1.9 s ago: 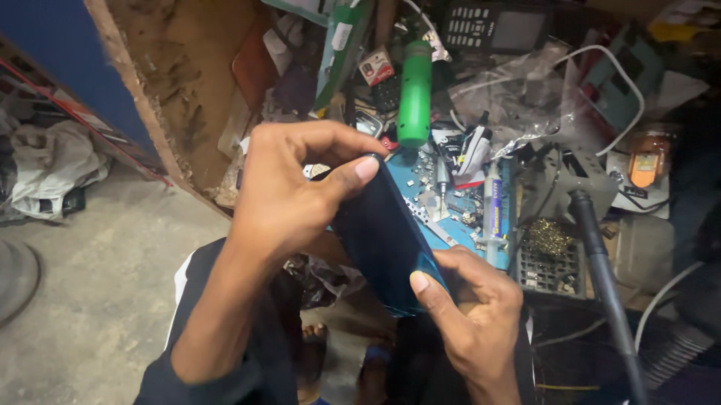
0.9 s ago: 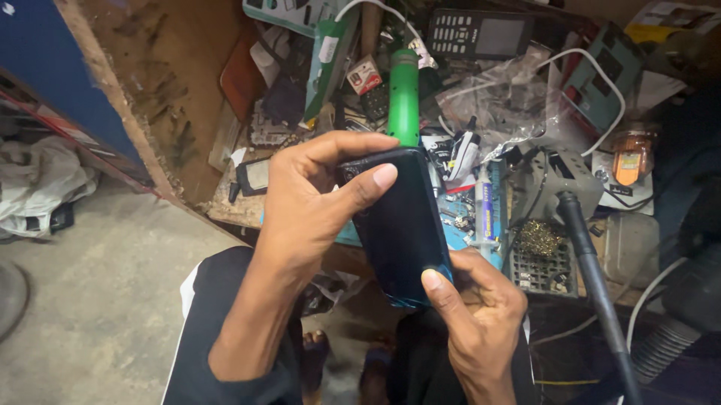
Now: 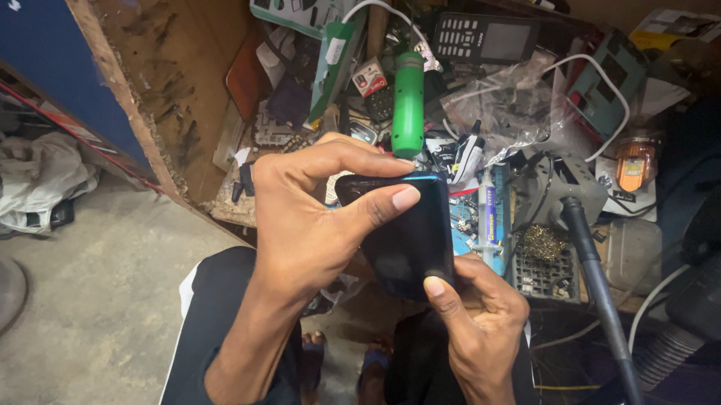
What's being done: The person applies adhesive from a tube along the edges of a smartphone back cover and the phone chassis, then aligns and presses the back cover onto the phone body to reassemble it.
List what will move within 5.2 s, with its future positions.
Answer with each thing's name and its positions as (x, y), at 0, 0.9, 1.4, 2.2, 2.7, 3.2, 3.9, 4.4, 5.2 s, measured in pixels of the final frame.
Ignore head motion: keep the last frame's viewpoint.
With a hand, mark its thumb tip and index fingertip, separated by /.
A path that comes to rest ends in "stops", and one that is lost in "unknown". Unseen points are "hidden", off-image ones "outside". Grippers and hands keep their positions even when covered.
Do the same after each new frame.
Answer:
dark blue smartphone: (403, 237) (424, 253) (431, 254) (449, 226) (448, 221) (436, 233) (425, 242) (389, 203) (385, 179)
left hand: (411, 196)/(402, 166) (434, 216)/(431, 188) (442, 226)/(440, 186) (293, 126)/(351, 100) (347, 159)/(340, 109) (394, 190)/(391, 153) (388, 200)/(388, 181) (348, 167)/(343, 148) (358, 136)/(354, 117)
right hand: (429, 282)/(430, 261) (431, 289)/(440, 263) (434, 288)/(442, 262) (456, 283)/(458, 261) (457, 278)/(456, 261) (446, 284)/(447, 262) (439, 291)/(434, 260) (442, 256)/(456, 216) (400, 123)/(402, 95)

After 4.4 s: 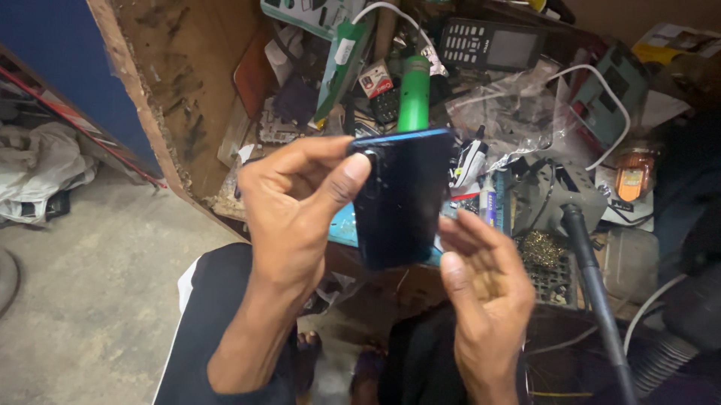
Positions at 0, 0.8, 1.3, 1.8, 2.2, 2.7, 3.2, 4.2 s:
dark blue smartphone: (400, 202) (397, 178) (405, 196) (390, 233) (395, 234) (395, 237) (393, 237) (383, 233)
left hand: (362, 165)/(357, 146) (372, 135)/(368, 116) (379, 144)/(380, 129) (369, 174)/(371, 167) (373, 176)/(378, 165) (373, 178)/(374, 168) (372, 181)/(372, 170) (367, 175)/(366, 165)
right hand: (449, 257)/(464, 218) (415, 123)/(417, 96) (429, 137)/(435, 111) (407, 172)/(405, 150) (409, 173)/(413, 150) (407, 178)/(410, 151) (398, 181)/(406, 157) (400, 178)/(399, 159)

